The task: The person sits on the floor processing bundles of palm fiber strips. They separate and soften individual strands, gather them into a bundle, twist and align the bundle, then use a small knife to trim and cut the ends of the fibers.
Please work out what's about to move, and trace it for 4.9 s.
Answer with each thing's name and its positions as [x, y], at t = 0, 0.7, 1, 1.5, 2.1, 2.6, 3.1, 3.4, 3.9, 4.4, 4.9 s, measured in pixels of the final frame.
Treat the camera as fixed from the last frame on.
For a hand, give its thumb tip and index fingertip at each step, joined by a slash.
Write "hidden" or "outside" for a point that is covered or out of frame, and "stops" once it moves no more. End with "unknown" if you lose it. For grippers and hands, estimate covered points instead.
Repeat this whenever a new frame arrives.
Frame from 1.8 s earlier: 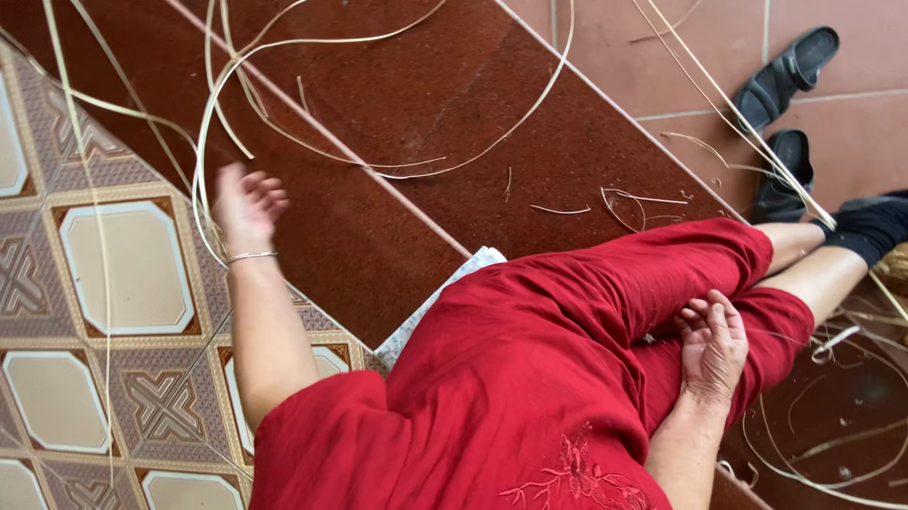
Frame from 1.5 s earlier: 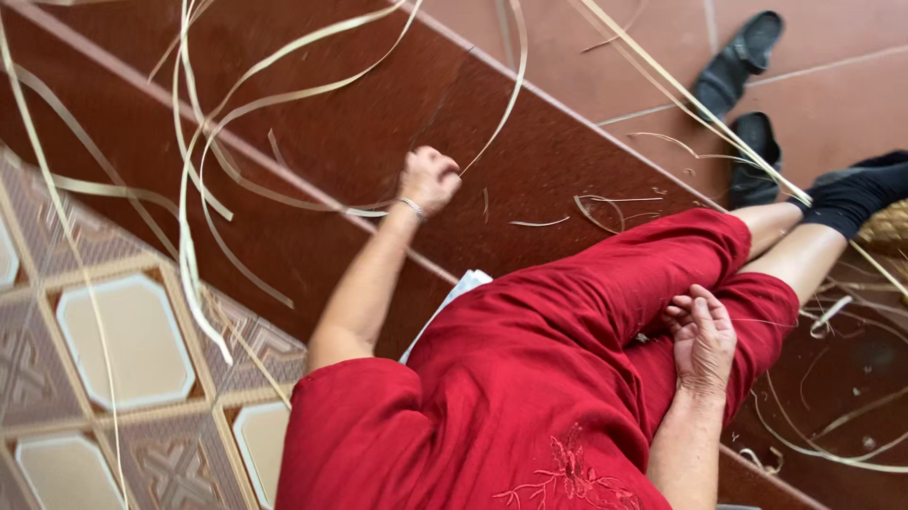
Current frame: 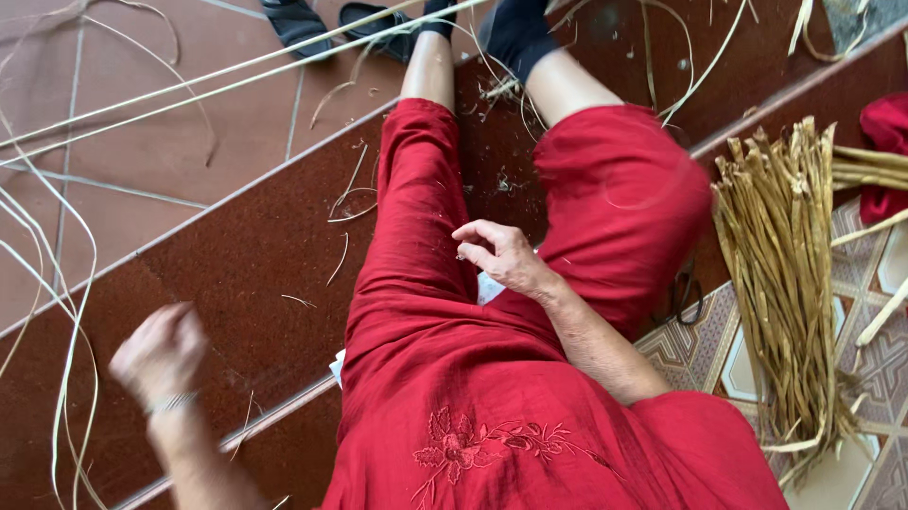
long pale fiber strip: [695, 85] [695, 85] [698, 85] [726, 59] [747, 116] [810, 223] [878, 305] outside [677, 277] [589, 243] [670, 262]
left hand: [176, 308]/[187, 315] [450, 194]/[454, 186] [441, 205]/[447, 198] [432, 211]/[437, 205] [435, 203]/[440, 195] [532, 206]/[550, 176] [535, 214]/[550, 208] [485, 212]/[491, 205] [390, 172]/[391, 164] [416, 196]/[414, 192] [465, 223]/[470, 217]
right hand: [463, 248]/[456, 236] [526, 117]/[527, 109] [563, 127]/[564, 113] [584, 100]/[570, 111] [790, 133]/[766, 134] [652, 190]/[656, 192] [736, 223]/[706, 188] [716, 219]/[708, 217] [791, 216]/[787, 206] [831, 241]/[819, 230] [510, 262]/[510, 254]

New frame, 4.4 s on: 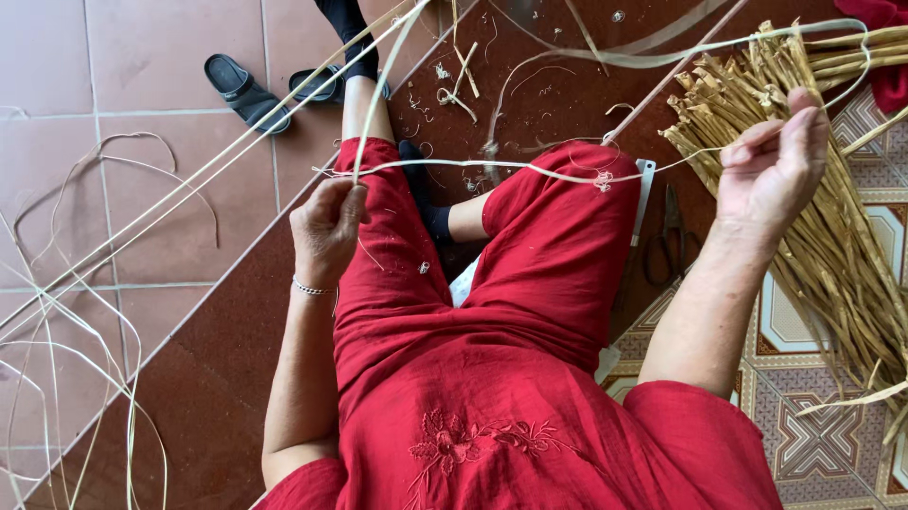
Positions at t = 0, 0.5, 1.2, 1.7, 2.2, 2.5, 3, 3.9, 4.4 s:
long pale fiber strip: [482, 164] [400, 87] [475, 121] [372, 88] [332, 105] [323, 71] [212, 68] [424, 124] [435, 125]
thin frayed fiber offcut: hidden hidden hidden hidden hidden hidden hidden [602, 131] [582, 127]
left hand: [361, 188]/[360, 186] [401, 197]/[406, 191] [435, 228]/[433, 227] [348, 214]/[346, 210] [278, 213]/[276, 212] [280, 201]/[276, 195] [290, 187]/[311, 179] [413, 217]/[428, 219] [455, 216]/[457, 224]
right hand: [820, 106]/[802, 99] [461, 225]/[458, 216] [480, 199]/[458, 186] [689, 135]/[661, 128] [805, 128]/[790, 110] [775, 124]/[772, 93] [545, 185]/[531, 167] [492, 222]/[478, 213] [488, 223]/[461, 216]

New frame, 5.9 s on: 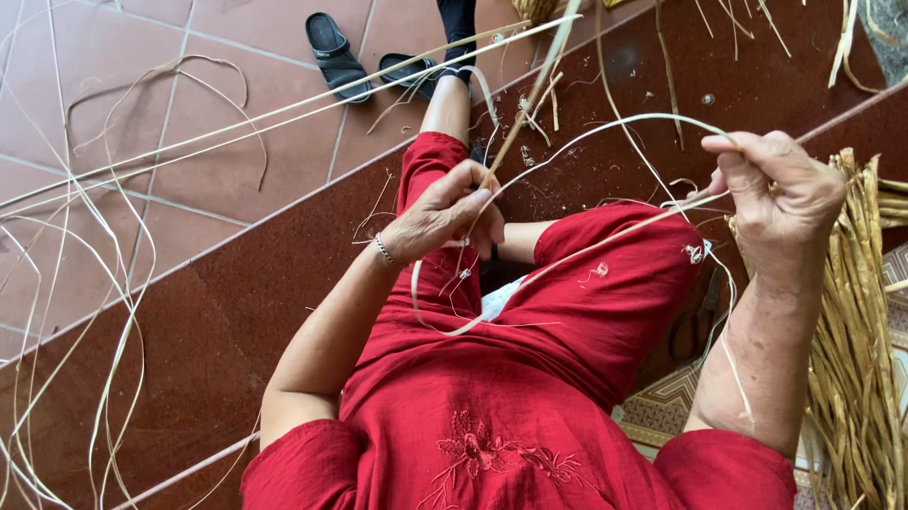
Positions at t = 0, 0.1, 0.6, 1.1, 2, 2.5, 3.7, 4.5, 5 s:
long pale fiber strip: [525, 106] [509, 95] [494, 124] [508, 160] [489, 146] [486, 147] [400, 155] [398, 166] [340, 151]
thin frayed fiber offcut: [695, 241] [692, 235] [678, 209] [678, 209] [678, 209] [678, 209] [678, 209] [703, 267] [725, 267]
left hand: [483, 191]/[490, 195] [473, 195]/[488, 202] [479, 205]/[499, 220] [499, 226]/[514, 234] [488, 196]/[499, 206] [486, 193]/[509, 185] [404, 154]/[422, 159] [406, 179]/[413, 183] [354, 175]/[370, 176]
right hand: [719, 151]/[710, 151] [716, 142]/[710, 135] [587, 218]/[616, 214] [536, 219]/[534, 199] [504, 262]/[500, 255] [527, 239]/[519, 209] [752, 251]/[736, 254] [665, 309]/[665, 319] [800, 218]/[796, 219]

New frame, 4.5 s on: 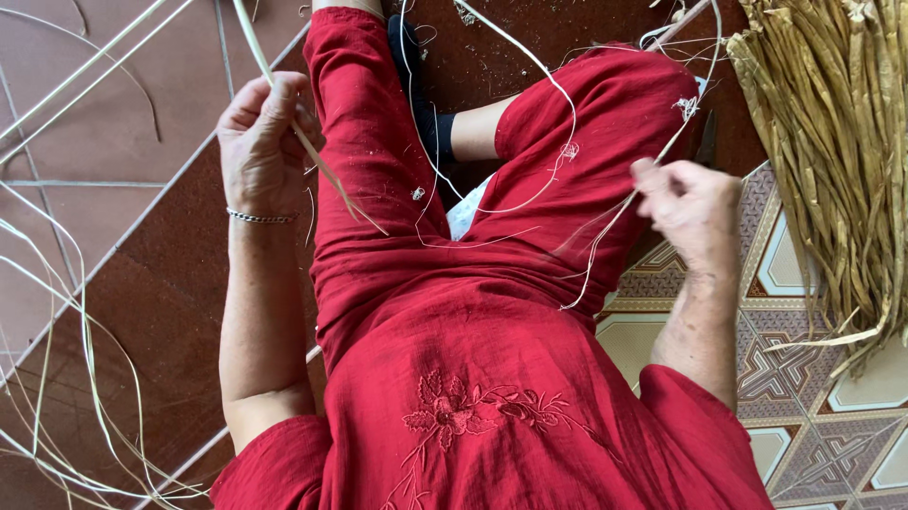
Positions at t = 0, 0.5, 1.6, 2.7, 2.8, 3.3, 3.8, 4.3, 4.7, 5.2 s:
long pale fiber strip: [263, 64] [151, 67] [295, 38] [346, 60] [349, 60] [355, 68] [322, 65] [331, 59] stops
thin frayed fiber offcut: [681, 125] [714, 108] outside stops
left hand: [281, 81]/[295, 84] [191, 99]/[219, 93] [289, 56]/[301, 34] [364, 93]/[376, 96] [365, 94]/[378, 96] [381, 101]/[388, 109] [342, 81]/[349, 93] [360, 87]/[367, 100] [359, 88]/[370, 98] [343, 77]/[356, 91]
right hand: [645, 166]/[646, 178] outside/[811, 2] [411, 208]/[392, 185] [432, 190]/[429, 162] [428, 190]/[429, 160] [414, 184]/[427, 173] [422, 200]/[440, 200] [438, 173]/[465, 140] [428, 189]/[450, 125] [443, 201]/[445, 156]

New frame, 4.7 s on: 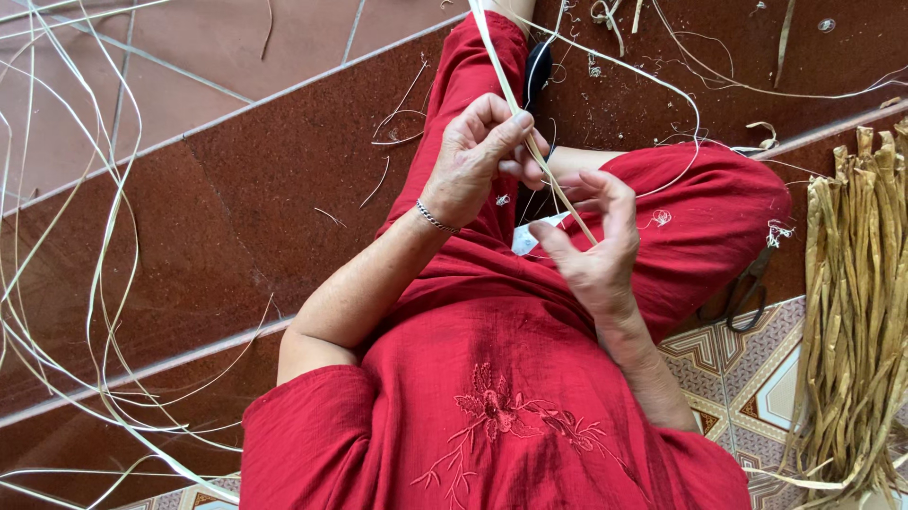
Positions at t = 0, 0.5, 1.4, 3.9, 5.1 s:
long pale fiber strip: [505, 88] [499, 85] [506, 98] [129, 275] [56, 268]
left hand: [519, 117]/[519, 128] [510, 103]/[511, 117] [514, 140]/[517, 136] outside outside
right hand: [534, 226]/[584, 181] [530, 238]/[549, 200] [546, 222]/[534, 209] [305, 239]/[308, 238] [333, 199]/[323, 189]

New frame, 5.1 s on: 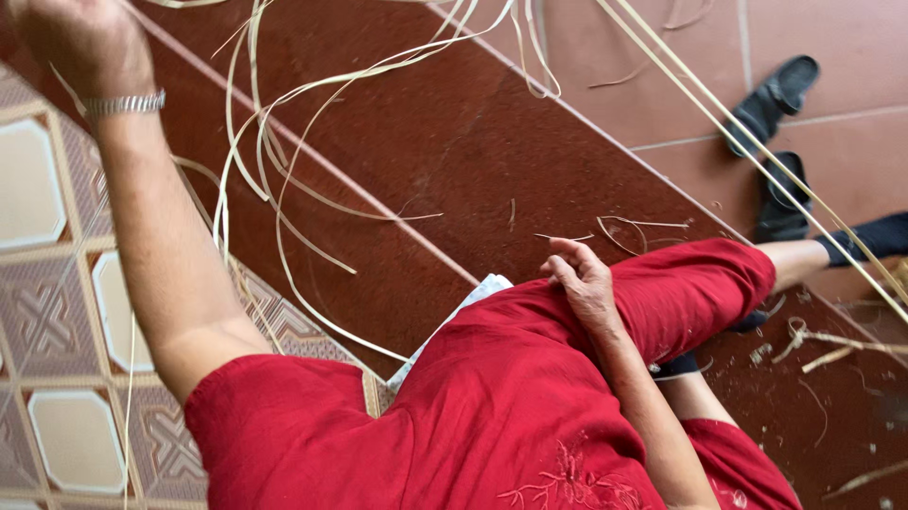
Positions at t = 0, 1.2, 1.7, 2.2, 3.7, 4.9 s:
bunch of pale fiber strips: [255, 120] [246, 113] [368, 101] [559, 193] [760, 297] [781, 342]
left hand: [48, 10]/[68, 15] [265, 134]/[232, 124] [357, 135]/[368, 130] [521, 263]/[535, 229] [691, 147]/[710, 162] [727, 224]/[731, 242]
right hand: [554, 259]/[553, 243] [556, 251]/[554, 240] [550, 244]/[547, 233] [563, 220]/[541, 220] [713, 288]/[705, 276] [740, 336]/[722, 322]

